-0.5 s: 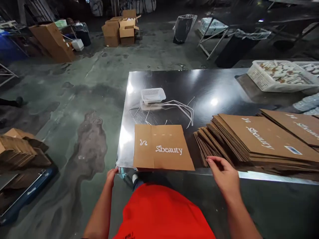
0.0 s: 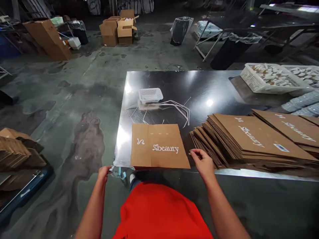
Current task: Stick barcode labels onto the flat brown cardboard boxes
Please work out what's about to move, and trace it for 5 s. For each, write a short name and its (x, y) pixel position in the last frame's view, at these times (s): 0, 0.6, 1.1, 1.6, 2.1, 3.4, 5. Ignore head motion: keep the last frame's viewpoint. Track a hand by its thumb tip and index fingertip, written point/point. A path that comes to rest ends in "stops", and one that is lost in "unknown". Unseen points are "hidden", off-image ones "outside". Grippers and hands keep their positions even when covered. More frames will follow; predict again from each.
strip of barcode labels: (116, 172) (147, 180) (188, 167) (182, 167) (174, 171) (164, 163) (149, 161)
small white barcode label: hidden hidden (181, 158) (176, 159) (174, 136) (175, 134) hidden
left hand: (112, 161)/(111, 167) (143, 175)/(141, 182) (184, 160)/(179, 158) (180, 162)/(174, 167) (175, 159)/(173, 165) (146, 148)/(144, 156) (137, 153)/(133, 160)
right hand: (190, 151)/(190, 152) (183, 147)/(179, 150) (189, 159)/(187, 158) (185, 160)/(185, 165) (178, 134)/(179, 138) (180, 141)/(181, 138) unknown

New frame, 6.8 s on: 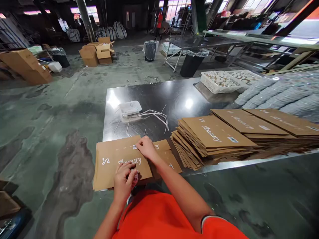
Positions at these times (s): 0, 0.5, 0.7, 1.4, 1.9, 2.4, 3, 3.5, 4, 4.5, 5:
strip of barcode labels: (135, 178) (135, 179) (135, 178) (109, 181) (137, 182) (135, 179) (130, 177) (130, 178) (121, 180) (113, 182) (133, 185)
flat brown cardboard box: (122, 160) (122, 160) (122, 160) (162, 141) (166, 157) (166, 157) (166, 157) (166, 157) (166, 157) (166, 157) hidden
flat brown cardboard box: hidden hidden hidden (121, 161) (121, 161) (121, 161) (121, 161) (121, 161) (122, 161) (143, 138) (164, 158)
small white barcode label: (135, 147) (135, 147) (135, 147) (176, 150) (172, 166) (172, 166) (172, 166) (172, 166) (172, 166) hidden hidden
small white barcode label: hidden hidden hidden hidden (138, 173) (133, 170) (134, 147) (133, 148) (135, 147) (167, 142) (176, 163)
left hand: (135, 169)/(136, 177) (134, 170)/(137, 174) (132, 170)/(133, 177) (105, 168)/(106, 168) (132, 174)/(135, 179) (133, 171)/(133, 178) (130, 165)/(132, 171) (129, 165)/(132, 171) (114, 167)/(118, 171) (102, 175)/(105, 179) (129, 177)/(132, 179)
right hand: (138, 144)/(138, 148) (134, 146)/(139, 143) (138, 144)/(140, 139) (171, 152)/(174, 155) (151, 171)/(149, 165) (136, 172)/(136, 172) (136, 146)/(137, 149) (134, 147)/(137, 149) (141, 147)/(142, 143) (166, 149)/(169, 148) (165, 163)/(167, 165)

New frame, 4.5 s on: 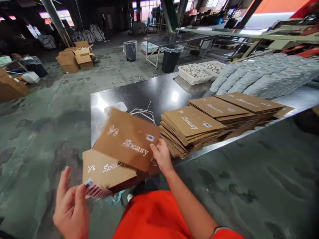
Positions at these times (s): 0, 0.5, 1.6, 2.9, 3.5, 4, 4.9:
strip of barcode labels: (97, 191) (120, 188) (118, 185) (117, 180) (99, 187) (116, 184) (120, 183)
flat brown cardboard box: (128, 139) (153, 153) (154, 150) (154, 150) (154, 150) hidden hidden
flat brown cardboard box: (107, 170) (107, 170) (107, 170) (107, 170) (112, 161) (126, 156) (149, 150)
small white barcode label: (150, 138) (164, 156) (161, 156) (161, 156) (161, 156) hidden hidden
small white barcode label: hidden (119, 182) (122, 153) (121, 149) (125, 146) (138, 149) (158, 155)
small white barcode label: hidden hidden hidden hidden hidden (115, 178) (118, 166)
left hand: (84, 186)/(89, 189) (116, 181)/(120, 182) (114, 176)/(117, 188) (114, 172)/(118, 178) (90, 174)/(93, 179) (112, 175)/(116, 178) (116, 176)/(114, 190)
right hand: (150, 145)/(153, 144) (154, 158)/(156, 160) (125, 152)/(126, 155) (125, 146)/(126, 142) (131, 149)/(134, 146) unknown

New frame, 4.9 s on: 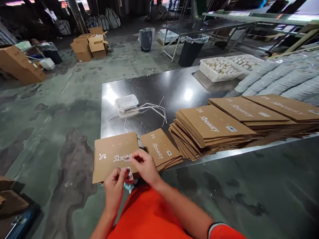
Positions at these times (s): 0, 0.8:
small white barcode label: (127, 159) (130, 143)
left hand: (125, 168)/(122, 181) (123, 162)/(121, 174)
right hand: (131, 156)/(131, 159) (133, 141)/(134, 144)

